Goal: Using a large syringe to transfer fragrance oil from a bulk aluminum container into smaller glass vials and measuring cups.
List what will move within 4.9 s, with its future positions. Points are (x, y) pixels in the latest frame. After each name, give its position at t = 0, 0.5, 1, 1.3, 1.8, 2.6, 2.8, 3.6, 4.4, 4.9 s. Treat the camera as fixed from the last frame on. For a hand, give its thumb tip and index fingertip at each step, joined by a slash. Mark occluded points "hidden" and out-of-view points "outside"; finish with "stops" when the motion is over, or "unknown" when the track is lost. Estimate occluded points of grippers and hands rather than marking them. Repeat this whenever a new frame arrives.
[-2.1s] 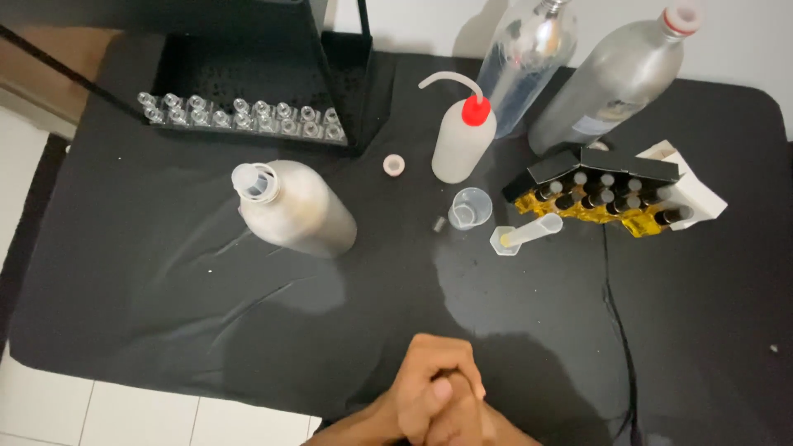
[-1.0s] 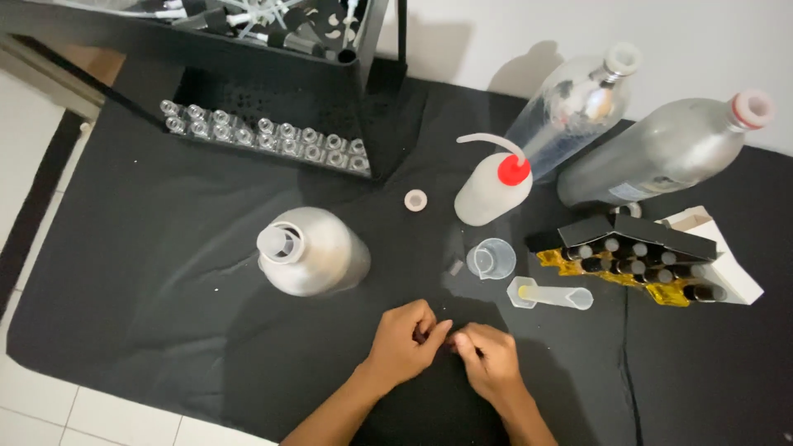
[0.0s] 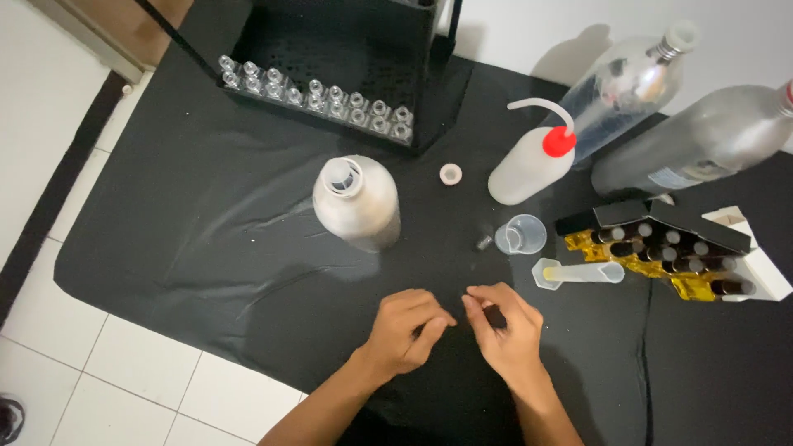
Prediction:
large plastic syringe with tube: (341, 176) (341, 176) (342, 186) (343, 184) (340, 180) (338, 178) (336, 179) (335, 183) (351, 152) (586, 139)
left hand: (450, 313)/(445, 333) (336, 216)/(325, 189) (332, 204)/(329, 182) (339, 202)/(330, 175) (339, 204)/(325, 163) (348, 192)/(314, 139) (347, 188)/(305, 136) (330, 205)/(249, 131) (351, 206)/(318, 162) (341, 246)/(279, 193)
right hand: (467, 295)/(470, 293) (342, 230)/(351, 195) (336, 219)/(345, 190) (338, 213)/(343, 182) (342, 213)/(340, 169) (350, 194)/(335, 153) (353, 190)/(331, 149) (331, 201)/(350, 112) (365, 127)/(427, 46) (695, 157)/(689, 123)

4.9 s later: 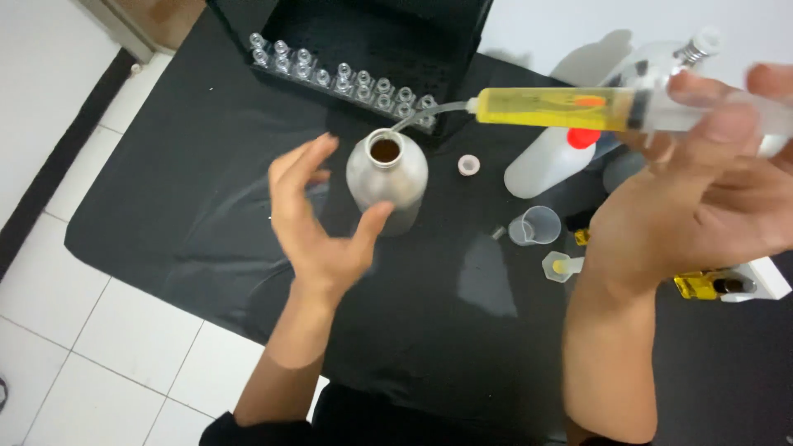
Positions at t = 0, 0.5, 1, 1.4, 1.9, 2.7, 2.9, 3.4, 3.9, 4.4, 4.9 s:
large plastic syringe with tube: (632, 109) (754, 229) outside outside (786, 347) (649, 262) (618, 244) (598, 237) (593, 233) (586, 234) (581, 236)
plastic graduated cylinder: (566, 265) (566, 265) (566, 265) (585, 267) (558, 270) (531, 268) (526, 254) (520, 252) stops
left hand: (384, 205)/(329, 150) (488, 321)/(472, 272) (600, 290)/(591, 242) (606, 273)/(603, 253) (574, 278)/(575, 254) (557, 282)/(560, 259) (551, 269)/(550, 248) (547, 266)/(546, 244) stops
right hand: (746, 115)/(735, 91) outside outside outside outside (664, 273)/outside (629, 255)/(723, 226) (610, 250)/(673, 223) (618, 258)/(652, 231) (604, 250)/(626, 229) (588, 252)/(599, 235)

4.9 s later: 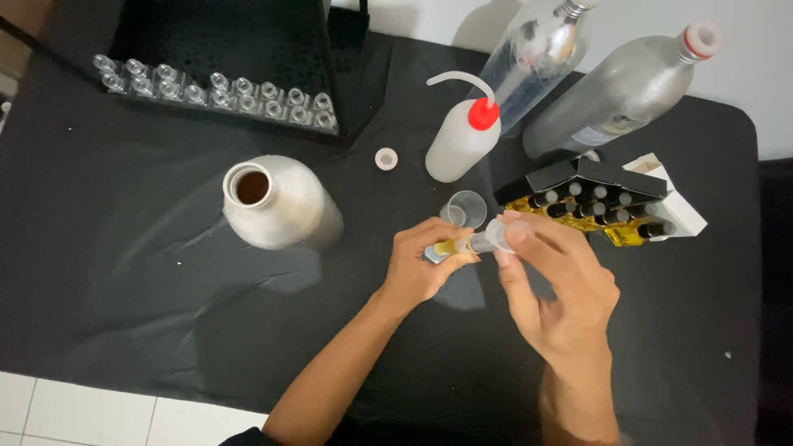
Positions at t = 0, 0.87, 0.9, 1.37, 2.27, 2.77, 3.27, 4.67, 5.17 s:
large plastic syringe with tube: (492, 238) (586, 248) (593, 248) (608, 254) (547, 230) (555, 233) (654, 194) (229, 196) (238, 194)
plastic graduated cylinder: (449, 248) (458, 253) (457, 253) (456, 255) (453, 263) (451, 267) (405, 281) stops
left hand: (478, 258)/(473, 233) (478, 261)/(473, 238) (478, 260)/(472, 238) (478, 261)/(470, 241) (477, 264)/(467, 245) (477, 264)/(468, 243) (463, 279)/(441, 228) (220, 209)/(226, 204) (221, 215)/(216, 189)
right hand: (503, 253)/(508, 236) (599, 262)/(683, 281) (605, 264)/(690, 282) (620, 268)/(714, 291) (556, 222)/(615, 192) (577, 227)/(624, 211) (741, 212)/(731, 235) (231, 215)/(240, 207) (254, 223)/(256, 188)

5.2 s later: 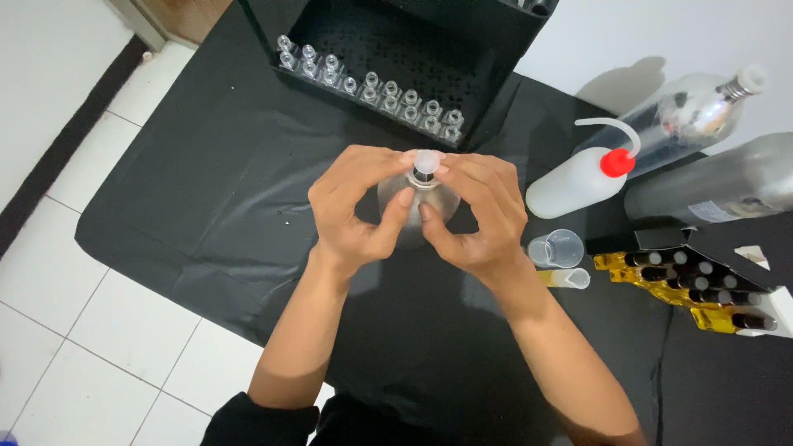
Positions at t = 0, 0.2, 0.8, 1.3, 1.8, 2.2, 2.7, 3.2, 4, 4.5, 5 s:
large plastic syringe with tube: (424, 172) (424, 173) (425, 173) (426, 170) (546, 118) (639, 106) (462, 118) (447, 122) (469, 130) (681, 182) (788, 295)
left hand: (414, 185)/(418, 163) (411, 185)/(416, 161) (423, 187)/(423, 161) (417, 189)/(420, 157) (392, 218)/(407, 142) (379, 226)/(375, 166) (412, 205)/(395, 164) (419, 210)/(395, 165) (424, 219)/(400, 178) (490, 343)/(478, 312) (534, 339)/(533, 314)
right hand: (417, 201)/(433, 172) (419, 200)/(433, 169) (417, 201)/(435, 164) (419, 192)/(437, 155) (570, 117)/(667, 64) (706, 108)/(784, 62) (478, 108)/(489, 84) (447, 117)/(468, 79) (467, 133)/(552, 97) (702, 181)/outside outside

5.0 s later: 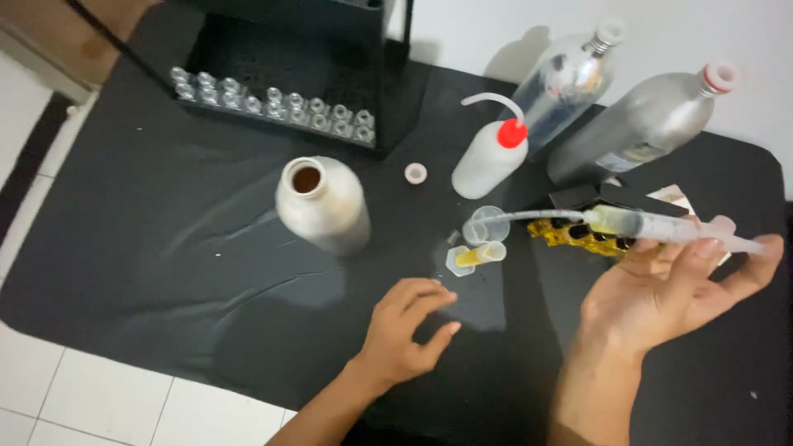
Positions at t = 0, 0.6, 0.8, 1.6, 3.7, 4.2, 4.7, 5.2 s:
large plastic syringe with tube: (669, 229) (685, 286) (673, 284) (667, 285) (691, 246) (501, 105) (311, 166) (311, 166)
plastic graduated cylinder: (476, 256) (476, 255) (476, 259) (477, 260) (483, 257) (486, 256) (491, 266) (497, 276)
left hand: (458, 321)/(453, 296) (479, 273)/(469, 236) (474, 271)/(470, 246) (468, 271)/(470, 251) (470, 269)/(469, 253) (470, 270)/(469, 252) (462, 272)/(450, 279) (481, 284)/(483, 273)
right hand: (711, 239)/(766, 232) (711, 298)/(792, 303) (691, 295)/outside (684, 295)/(792, 309) (721, 330)/(745, 317) (527, 103)/(555, 92) (309, 192)/(327, 134) (467, 285)/(500, 263)

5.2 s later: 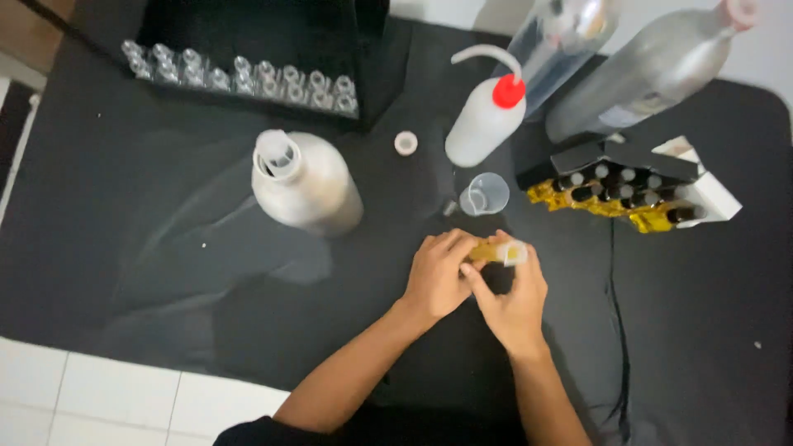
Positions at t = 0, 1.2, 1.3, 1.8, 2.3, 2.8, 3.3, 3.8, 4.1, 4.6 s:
plastic graduated cylinder: (494, 253) (522, 232) (532, 221) (524, 216) (526, 224) (528, 219) (530, 217) (525, 219) (531, 220) (533, 221)
small clear measuring cup: (484, 195) (477, 217) (476, 217) (477, 227) (468, 219) stops
left hand: (478, 262)/(479, 251) (481, 238)/(476, 199) (479, 240)/(478, 199) (480, 248)/(488, 206) (469, 242)/(473, 200) stops
right hand: (463, 266)/(497, 241) (500, 236)/(512, 231) (513, 223)/(520, 221) (521, 216)/(524, 204) (536, 223)/(540, 208) (545, 221)/(545, 211) (550, 220)/(548, 209) (544, 218)/(551, 210) (550, 222)/(551, 210) (551, 223)/(553, 212)

